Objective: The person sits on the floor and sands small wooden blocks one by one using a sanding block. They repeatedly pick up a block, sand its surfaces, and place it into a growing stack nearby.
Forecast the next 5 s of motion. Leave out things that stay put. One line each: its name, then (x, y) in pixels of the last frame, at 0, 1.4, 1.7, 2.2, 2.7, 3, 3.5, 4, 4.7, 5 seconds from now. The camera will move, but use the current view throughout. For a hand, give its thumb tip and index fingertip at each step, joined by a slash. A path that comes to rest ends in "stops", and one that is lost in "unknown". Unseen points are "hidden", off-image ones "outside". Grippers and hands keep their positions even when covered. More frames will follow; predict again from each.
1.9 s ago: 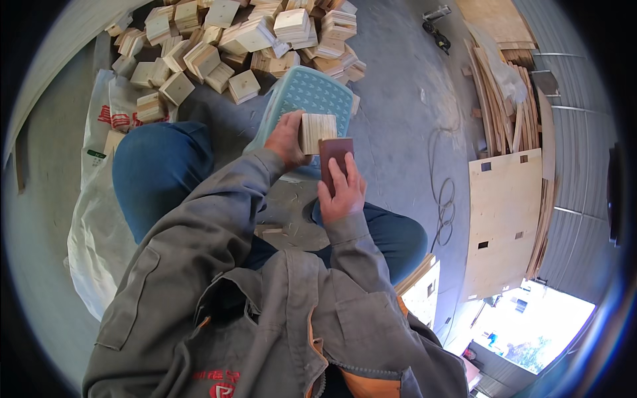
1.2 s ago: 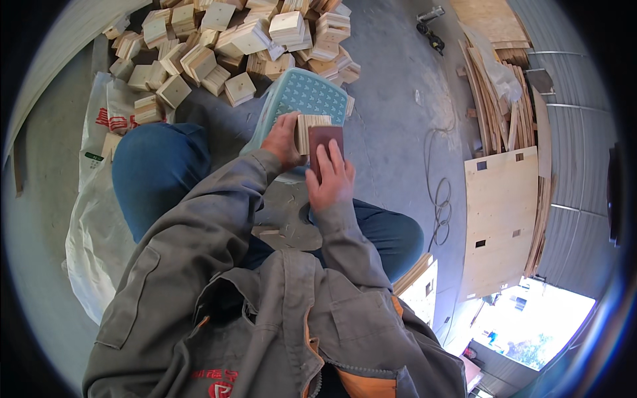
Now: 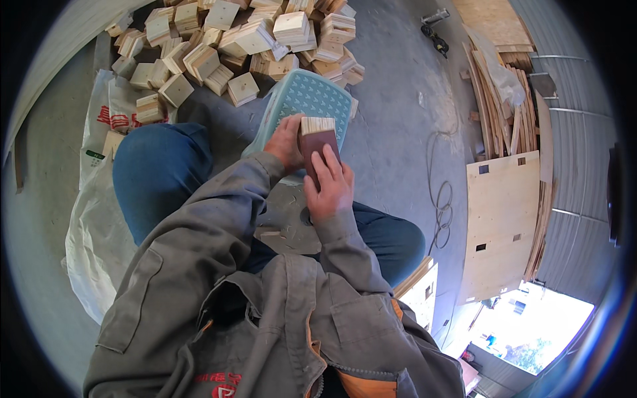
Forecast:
layered plywood block: (317, 132) (311, 136) (317, 135) (316, 136) (317, 136) (314, 136) (315, 137) (315, 136) (313, 134) (314, 148)
reddish-brown sanding block: (321, 156) (331, 106) (333, 170) (343, 107) (342, 175) (341, 140) (342, 137) (340, 141) (350, 170) (343, 165)
left hand: (315, 151)/(304, 116) (313, 155)/(305, 114) (312, 152)/(303, 115) (310, 156)/(304, 115) (309, 155)/(304, 115) (309, 155)/(303, 115) (309, 157)/(303, 115) (310, 153)/(304, 115) (311, 152)/(298, 114) (306, 165)/(304, 126)
right hand: (309, 179)/(316, 153) (315, 122)/(326, 100) (317, 192)/(327, 168) (331, 121)/(340, 99) (325, 196)/(337, 172) (328, 159)/(341, 135) (328, 157)/(341, 132) (326, 162)/(337, 137) (343, 178)/(358, 165) (335, 178)/(348, 161)

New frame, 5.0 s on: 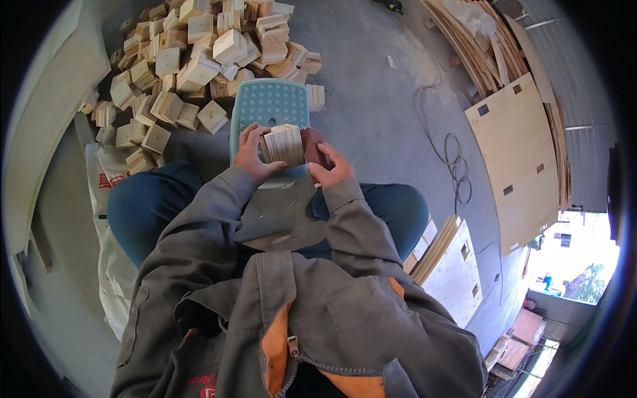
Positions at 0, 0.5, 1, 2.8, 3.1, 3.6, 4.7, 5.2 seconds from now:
layered plywood block: (283, 146) (279, 139) (271, 131) (274, 130) (272, 128) stops
left hand: (281, 164)/(265, 130) (278, 157)/(255, 116) (275, 154)/(259, 111) (274, 123)/(270, 120) (279, 150)/(277, 137) (283, 148)/(281, 137) (280, 139)/(282, 136) (283, 137)/(283, 134)

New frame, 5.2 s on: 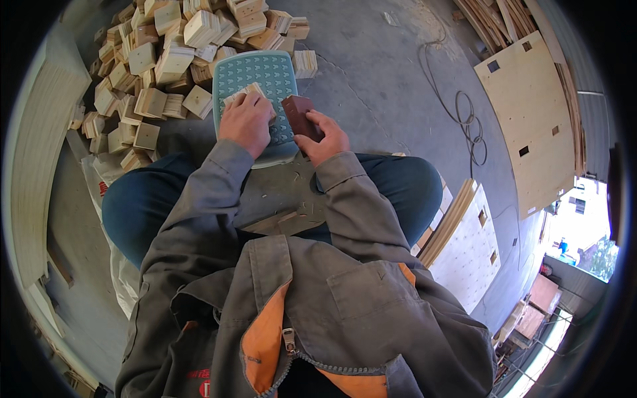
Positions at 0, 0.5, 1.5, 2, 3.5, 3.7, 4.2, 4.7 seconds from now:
reddish-brown sanding block: (302, 121) (300, 119) (306, 119) (306, 118) (304, 118) (305, 116) (294, 119) (282, 89)
left hand: (267, 114)/(267, 111) (246, 112)/(242, 112) (264, 121)/(263, 112) (259, 123)/(266, 118) (259, 109)/(256, 105) (234, 101)/(229, 87) (262, 138)/(222, 93) (265, 126)/(236, 94)
right hand: (297, 138)/(309, 113) (295, 136)/(307, 112) (300, 137)/(314, 114) (300, 135)/(313, 112) (298, 136)/(311, 113) (298, 135)/(312, 109) (288, 148)/(288, 118) (277, 114)/(272, 91)

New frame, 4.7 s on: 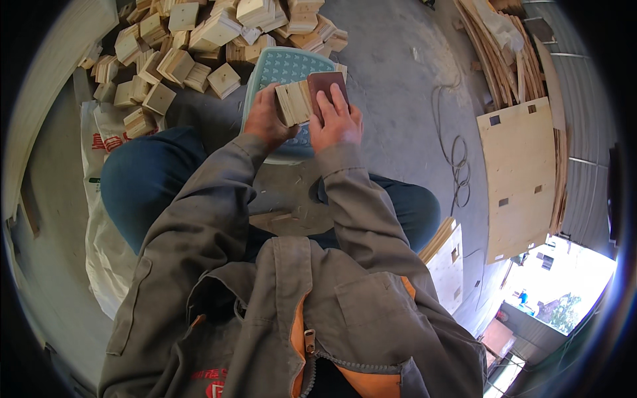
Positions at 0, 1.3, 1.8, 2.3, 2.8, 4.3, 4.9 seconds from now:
reddish-brown sanding block: (327, 97) (335, 137) (319, 74) (334, 130) (324, 74) (317, 98) (319, 132)
left hand: (295, 125)/(278, 85) (297, 125)/(281, 85) (299, 125)/(283, 85) (299, 125)/(285, 85) (299, 123)/(286, 83) (302, 122)/(285, 82) (309, 120)/(288, 82)
right hand: (314, 117)/(318, 95) (337, 144)/(341, 124) (316, 81)/(323, 65) (324, 153)/(335, 125) (314, 92)/(322, 67) (307, 121)/(311, 96) (308, 159)/(311, 131)

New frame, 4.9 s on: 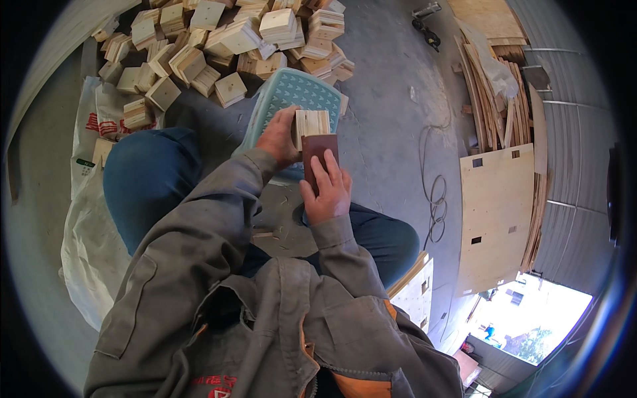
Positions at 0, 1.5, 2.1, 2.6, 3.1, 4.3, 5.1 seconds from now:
reddish-brown sanding block: (321, 161) (319, 100) (318, 143) (328, 119) (334, 141) (336, 102) (350, 188)
right hand: (306, 185)/(315, 159) (306, 119)/(314, 96) (306, 166)/(312, 142) (312, 140)/(321, 116) (320, 161)/(329, 138) (334, 108)/(341, 96) (348, 196)/(357, 181)

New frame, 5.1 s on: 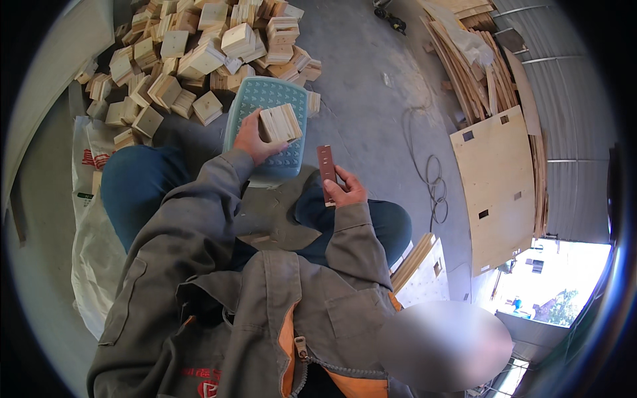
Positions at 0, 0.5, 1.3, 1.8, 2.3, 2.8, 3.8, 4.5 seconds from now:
layered plywood block: (280, 124) (285, 139) (274, 128) (278, 127) (278, 128) (281, 128) stops
reddish-brown sanding block: (327, 174) (321, 168) (320, 161) (295, 152) (295, 101) (308, 144) (309, 127) (319, 155)
left hand: (279, 144)/(259, 109) (279, 156)/(271, 121) (267, 150)/(255, 107) (279, 148)/(260, 110) (276, 147)/(264, 109) stops
right hand: (325, 182)/(334, 166) (320, 175)/(331, 161) (309, 178)/(326, 156) (288, 176)/(290, 153) (286, 120)/(290, 97) (301, 165)/(305, 141) (300, 145)/(303, 123) (308, 173)/(312, 151)

